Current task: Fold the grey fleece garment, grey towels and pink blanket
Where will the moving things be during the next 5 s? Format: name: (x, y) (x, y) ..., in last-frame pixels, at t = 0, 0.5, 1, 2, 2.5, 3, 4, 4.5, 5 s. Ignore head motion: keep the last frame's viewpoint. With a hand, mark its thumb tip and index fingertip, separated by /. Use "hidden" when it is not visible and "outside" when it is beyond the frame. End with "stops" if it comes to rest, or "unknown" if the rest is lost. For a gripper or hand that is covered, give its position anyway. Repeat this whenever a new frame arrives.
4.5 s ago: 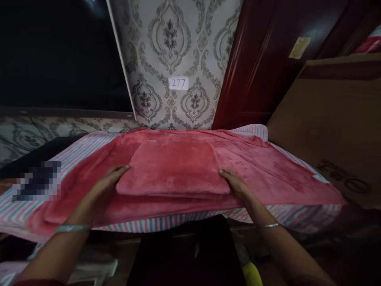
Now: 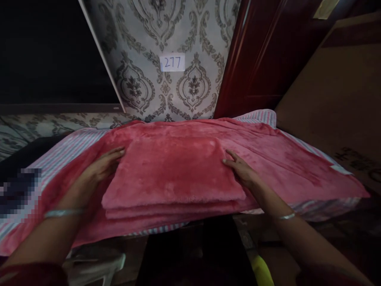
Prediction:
left hand: (127, 153)/(127, 148) (127, 182)/(119, 168) (138, 206)/(127, 185) (138, 212)/(146, 186) (117, 219)/(131, 196) (111, 221)/(120, 198) (164, 175)/(158, 159) unknown
right hand: (221, 160)/(223, 149) (230, 184)/(228, 169) (240, 206)/(240, 189) (234, 197)/(235, 181) (236, 201)/(238, 189) (236, 198)/(238, 195) (181, 174)/(181, 158) (180, 175)/(180, 158) (187, 162)/(182, 155)

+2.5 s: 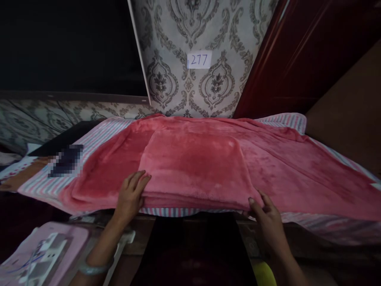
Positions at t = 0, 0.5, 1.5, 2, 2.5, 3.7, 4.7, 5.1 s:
left hand: (139, 191)/(151, 175) (134, 192)/(142, 175) (180, 163)/(176, 148) unknown
right hand: (248, 195)/(251, 186) (248, 192)/(250, 192) (195, 164)/(197, 149) (195, 164)/(196, 150) (203, 153)/(199, 147) (198, 149)/(200, 138) (208, 167)/(206, 157) (186, 148)/(184, 138)

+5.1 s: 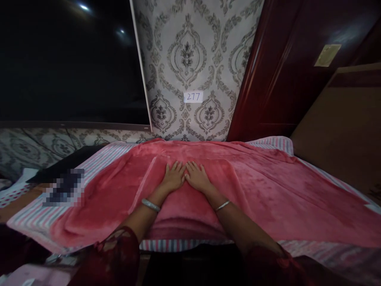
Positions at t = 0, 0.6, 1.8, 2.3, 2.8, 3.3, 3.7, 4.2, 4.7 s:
folded pink fleece blanket: (190, 193) (190, 193) (191, 193) (191, 193) (190, 194) (191, 193) (191, 193) (203, 185) (193, 194)
left hand: (184, 173)/(185, 164) (184, 179)/(185, 169) (140, 221)/(147, 204) (137, 221)/(145, 205) (136, 221)/(144, 204) (136, 221)/(143, 204) (133, 219)/(141, 204) (123, 146)/(126, 139) (172, 160)/(174, 154)
right hand: (186, 172)/(184, 163) (184, 180)/(186, 169) (241, 234)/(229, 212) (241, 236)/(233, 215) (241, 237)/(232, 215) (240, 237)/(233, 216) (244, 232)/(232, 212) (291, 148)/(279, 130) (224, 151)/(220, 143)

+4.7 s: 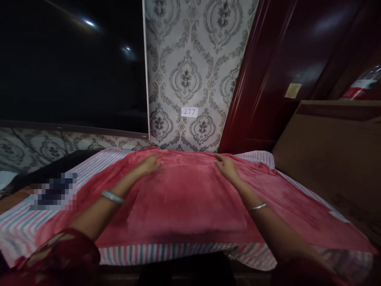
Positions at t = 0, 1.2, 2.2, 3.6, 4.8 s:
left hand: (170, 166)/(171, 161) (170, 189)/(166, 178) (180, 176)/(179, 169) (168, 171)/(164, 166) (194, 197)/(191, 181)

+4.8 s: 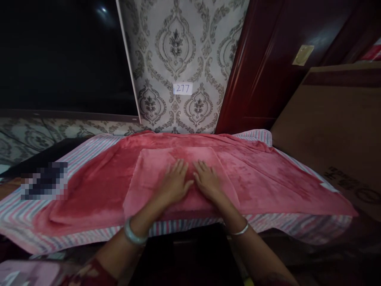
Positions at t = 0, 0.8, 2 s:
left hand: (188, 179)/(185, 164) (156, 200)/(154, 183) (129, 215)/(139, 196)
right hand: (196, 174)/(194, 164) (193, 181)/(190, 171) (235, 209)/(225, 187)

